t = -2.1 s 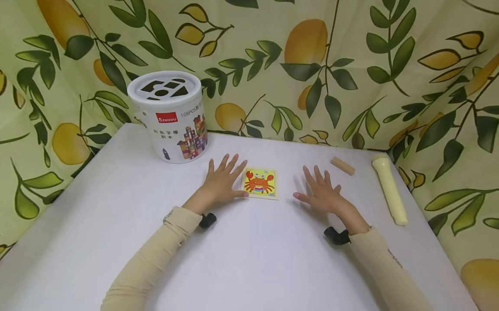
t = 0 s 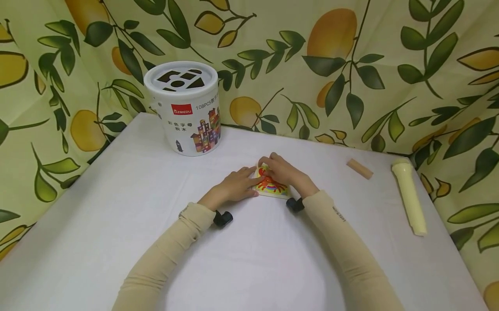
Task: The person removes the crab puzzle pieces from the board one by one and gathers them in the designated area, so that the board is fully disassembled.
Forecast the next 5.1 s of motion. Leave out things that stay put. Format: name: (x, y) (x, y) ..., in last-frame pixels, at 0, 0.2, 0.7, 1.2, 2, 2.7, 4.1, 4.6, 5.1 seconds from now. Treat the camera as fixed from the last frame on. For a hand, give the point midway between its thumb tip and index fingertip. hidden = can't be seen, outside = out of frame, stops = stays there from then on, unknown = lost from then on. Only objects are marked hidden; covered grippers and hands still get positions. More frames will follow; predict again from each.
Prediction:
puzzle piece with red crab claw: (262, 171) (262, 171) (263, 169) (289, 165) (302, 171) hidden hidden (302, 172) (302, 172)
puzzle piece with crab eyes: (273, 172) (273, 172) (273, 172) (273, 172) (273, 172) (272, 172) (284, 167) (318, 172) (319, 173)
right hand: (263, 171) (263, 170) (266, 167) (294, 160) (306, 166) (270, 171) (289, 161) (322, 169) (322, 168)

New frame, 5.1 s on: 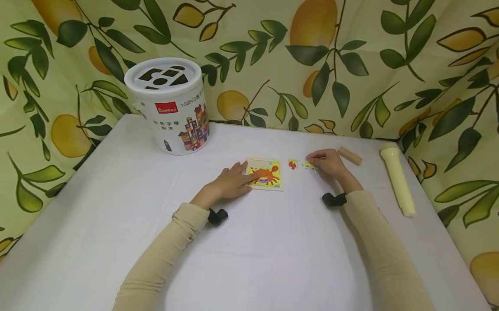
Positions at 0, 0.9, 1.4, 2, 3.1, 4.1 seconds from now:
puzzle piece with red crab claw: (274, 168) (275, 167) (276, 166) (275, 164) (327, 167) (326, 168)
right hand: (312, 159) (274, 168) (276, 163) (279, 158) (332, 163) (259, 168)

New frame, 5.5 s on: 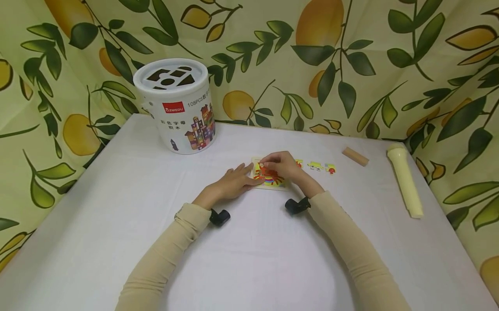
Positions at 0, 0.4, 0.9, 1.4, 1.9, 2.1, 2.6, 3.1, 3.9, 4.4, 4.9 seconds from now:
puzzle piece with crab's left side: (263, 170) (290, 167) (299, 176) stops
puzzle piece with orange crab body: (271, 175) (271, 175) (271, 175) (271, 175) (270, 173) (270, 172) (270, 171) (272, 169) (315, 179) stops
right hand: (266, 163) (294, 162) (304, 174) (295, 167) (272, 166) (273, 166) (273, 165) (277, 163) (322, 173) (319, 171) (282, 170)

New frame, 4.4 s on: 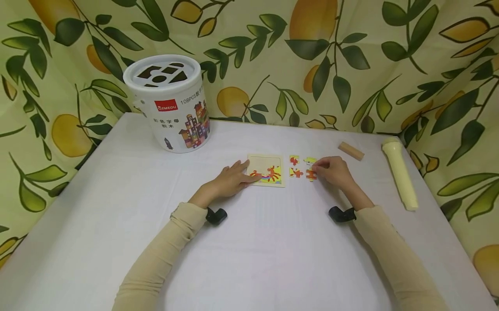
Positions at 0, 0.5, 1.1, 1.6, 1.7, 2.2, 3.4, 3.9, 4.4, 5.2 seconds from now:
puzzle piece with crab's right side: (274, 171) (274, 171) (274, 170) (276, 168) (282, 169) (327, 175) (328, 179) stops
corner puzzle piece with crab legs: (254, 175) (254, 175) (254, 175) (254, 175) (254, 175) (254, 175) (254, 176) (254, 176) (255, 174) (295, 185)
right hand: (315, 167) (278, 167) (276, 169) (283, 163) (288, 162) (332, 168) (259, 172) (259, 171) (259, 170) (299, 180)

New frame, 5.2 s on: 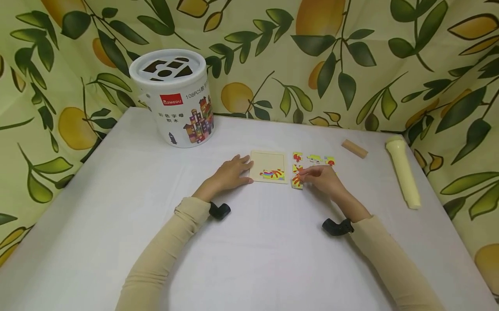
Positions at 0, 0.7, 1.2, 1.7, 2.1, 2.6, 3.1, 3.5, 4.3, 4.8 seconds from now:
puzzle piece with rainbow stripes: (267, 175) (267, 175) (264, 174) (265, 175) (268, 175) (314, 176) (317, 186) stops
right hand: (303, 177) (285, 170) (268, 174) (270, 174) (271, 171) (317, 171) (322, 183) (316, 180) (278, 177) (282, 173)

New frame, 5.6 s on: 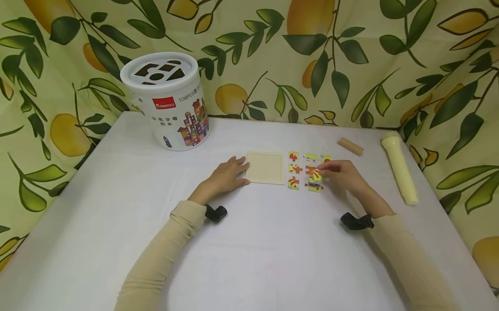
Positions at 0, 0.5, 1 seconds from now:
corner puzzle piece with crab legs: (315, 176) (332, 187) (331, 187)
right hand: (321, 171) (338, 181) (337, 180)

